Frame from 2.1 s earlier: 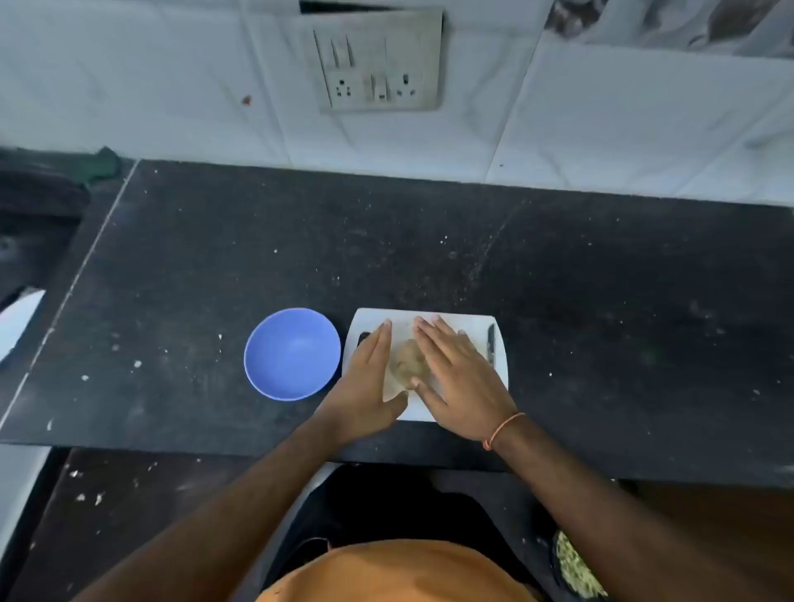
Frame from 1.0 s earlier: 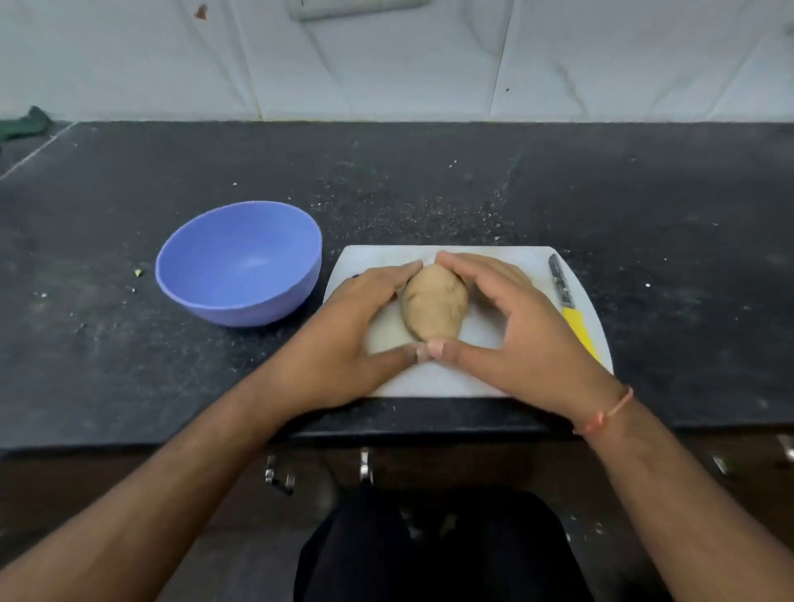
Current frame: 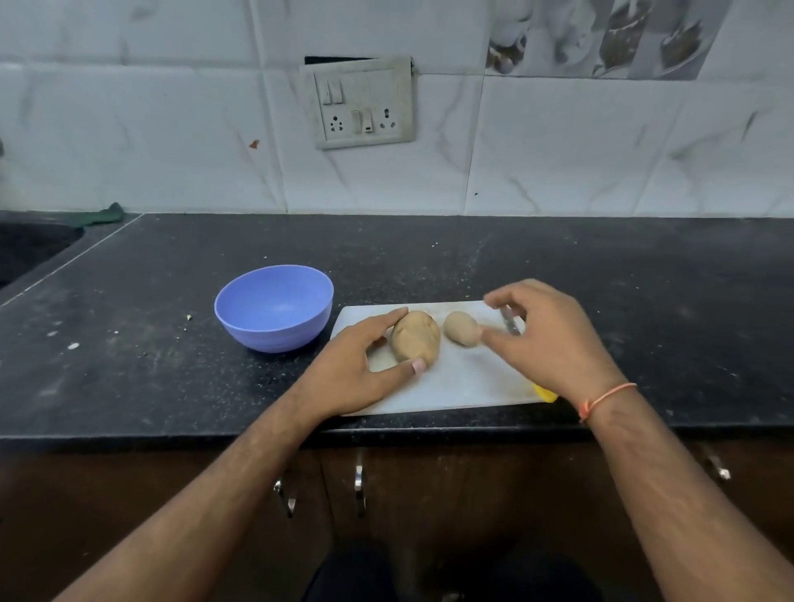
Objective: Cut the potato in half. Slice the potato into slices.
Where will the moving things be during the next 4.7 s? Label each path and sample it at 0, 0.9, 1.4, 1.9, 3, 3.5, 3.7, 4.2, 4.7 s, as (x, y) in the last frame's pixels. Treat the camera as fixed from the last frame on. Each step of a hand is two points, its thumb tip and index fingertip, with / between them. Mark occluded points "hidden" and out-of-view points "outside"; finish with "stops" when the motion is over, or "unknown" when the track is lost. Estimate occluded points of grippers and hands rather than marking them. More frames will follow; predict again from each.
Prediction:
yellow-handled knife: (517, 338) (481, 314) (448, 334) (437, 331) (439, 372) (461, 384) (465, 372) (445, 342) (438, 338)
right hand: (477, 328)/(485, 301) (483, 326)/(497, 353) (452, 343)/(463, 360) (442, 341)/(454, 360) (440, 392)/(455, 417) (467, 401)/(479, 427) (471, 392)/(482, 420) (453, 361)/(465, 386) (442, 357)/(453, 371)

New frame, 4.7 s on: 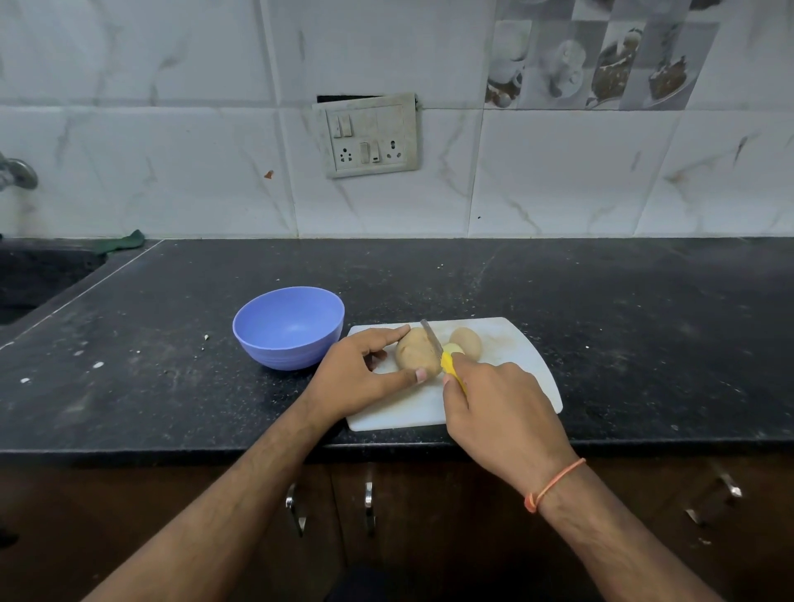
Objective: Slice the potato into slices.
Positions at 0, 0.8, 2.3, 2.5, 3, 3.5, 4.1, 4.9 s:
large potato: (418, 353) (417, 352) (415, 351) (411, 353) (406, 352) (399, 354) (412, 357) (411, 356)
yellow-handled knife: (444, 355) (442, 361) (463, 390) (459, 398) (464, 390) (459, 389) (464, 374) (435, 353)
left hand: (421, 370)/(409, 322) (421, 372)/(410, 325) (423, 374)/(407, 314) (425, 378)/(413, 313) (425, 388)/(408, 320) (421, 374)/(405, 328) (417, 382)/(403, 324) (417, 383)/(406, 328)
right hand: (448, 372)/(459, 385) (446, 374)/(466, 396) (463, 408)/(473, 431) (457, 411)/(467, 434) (465, 404)/(468, 415) (460, 405)/(467, 421) (467, 379)/(474, 397) (440, 366)/(446, 381)

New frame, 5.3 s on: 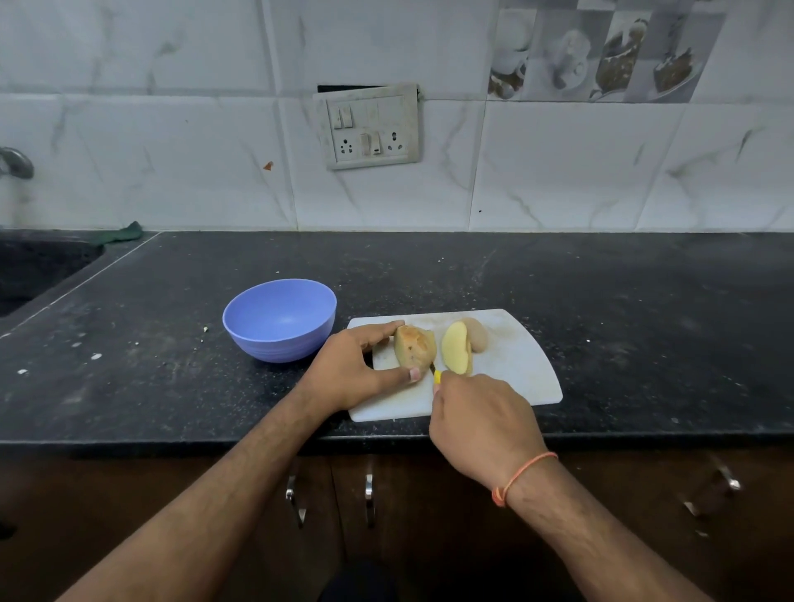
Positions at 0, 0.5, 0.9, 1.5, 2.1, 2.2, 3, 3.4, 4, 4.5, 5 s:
yellow-handled knife: (437, 374) (467, 381) (440, 352) (433, 373) (465, 394) (460, 378) (421, 342) (432, 394) (459, 384) (426, 348) (417, 347)
right hand: (439, 388)/(445, 401) (472, 392)/(476, 406) (445, 367)/(451, 380) (437, 388)/(439, 397) (470, 406)/(476, 423) (465, 389)/(469, 407) (427, 358)/(426, 357) (436, 411)/(437, 414) (461, 395)/(461, 405) (432, 359)/(431, 343) (425, 357)/(424, 368)

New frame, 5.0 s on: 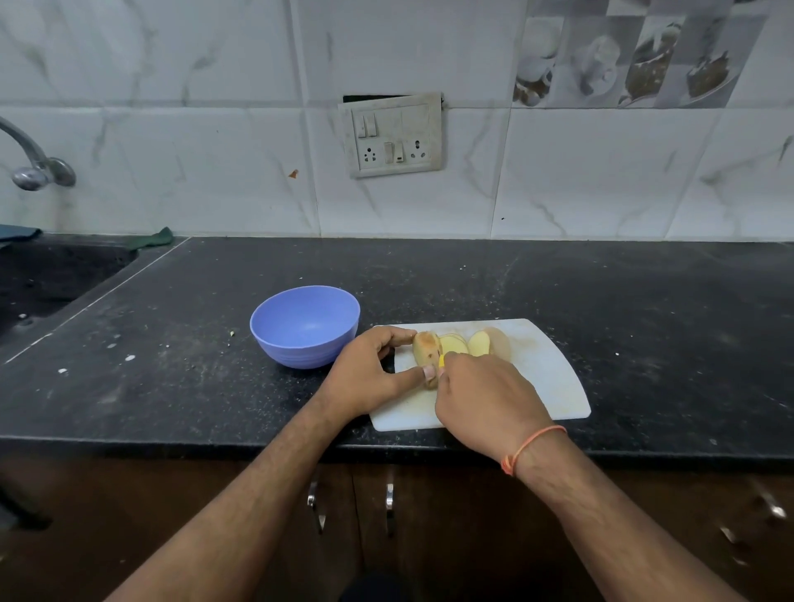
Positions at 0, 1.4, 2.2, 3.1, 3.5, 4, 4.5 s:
yellow-handled knife: (442, 357) (442, 355) (445, 403) (461, 394) (445, 360) (438, 356) (431, 348)
left hand: (433, 373)/(417, 336) (424, 360)/(415, 331) stops
right hand: (449, 368)/(448, 380) (449, 368)/(447, 371) (451, 419)/(454, 406) (462, 400)/(463, 367) (453, 376)/(449, 373) (447, 369)/(444, 365) (444, 361)/(438, 363)

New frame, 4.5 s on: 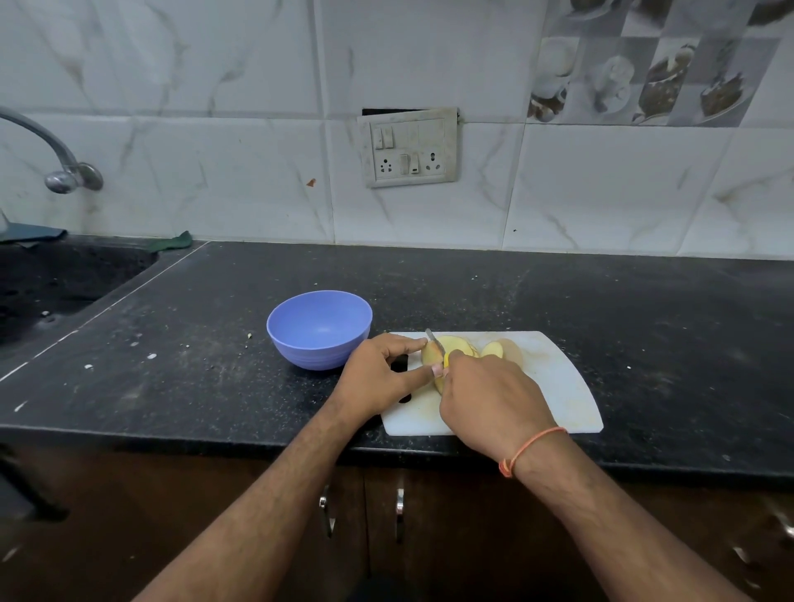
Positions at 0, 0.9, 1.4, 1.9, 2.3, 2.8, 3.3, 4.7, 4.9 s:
large potato: (433, 360) (436, 365) (433, 366) (424, 375) (424, 374) (431, 365) (444, 366) (476, 367) (476, 367)
small potato: (511, 351) (511, 351) (511, 351) (511, 351) (511, 351) (511, 351) (511, 351) (550, 331) (494, 295)
yellow-handled knife: (445, 355) (449, 390) (476, 439) (487, 424) (483, 420) (507, 416) (539, 390) (529, 396) (528, 381)
pile of potato slices: (473, 349) (473, 349) (473, 349) (473, 349) (473, 349) (486, 362) (494, 353) (513, 356) (513, 356)
left hand: (434, 367)/(428, 340) (435, 367)/(425, 338) (431, 365)/(417, 328) (417, 375)/(419, 328) (440, 400)/(426, 335) (453, 387)/(417, 330) (464, 394)/(441, 328) (565, 351)/(546, 330) (521, 311)/(494, 278)
right hand: (458, 369)/(452, 371) (456, 409)/(458, 412) (486, 460)/(484, 405) (494, 439)/(491, 394) (492, 434)/(485, 407) (522, 425)/(507, 406) (560, 397)/(539, 370) (535, 409)/(527, 388) (543, 395)/(529, 381)

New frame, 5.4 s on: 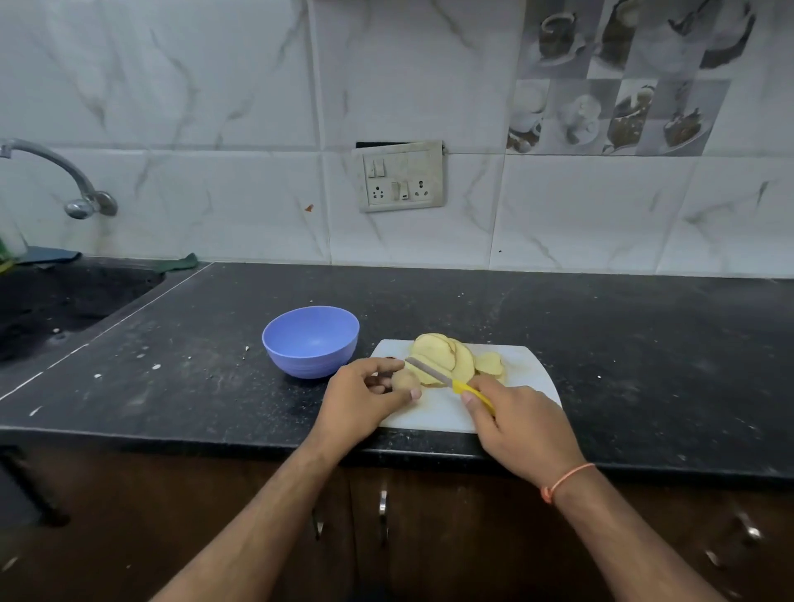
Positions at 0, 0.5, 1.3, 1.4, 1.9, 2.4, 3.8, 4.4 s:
large potato: (424, 372) (443, 368) stops
yellow-handled knife: (454, 385) (466, 383) (445, 382) (441, 382) (423, 384) (437, 403) (430, 380) (448, 393)
left hand: (417, 394)/(403, 365) (405, 411)/(404, 364) (416, 391)/(409, 357) (416, 390)/(410, 358) (415, 393)/(410, 360) (414, 393)/(407, 358) (413, 392)/(405, 363) (408, 389)/(401, 361)
right hand: (467, 392)/(469, 389) (477, 386)/(480, 383) (453, 385)/(455, 401) (446, 384)/(450, 399) (427, 395)/(432, 403) (437, 414)/(438, 404) (431, 393)/(434, 399) (454, 402)/(454, 404)

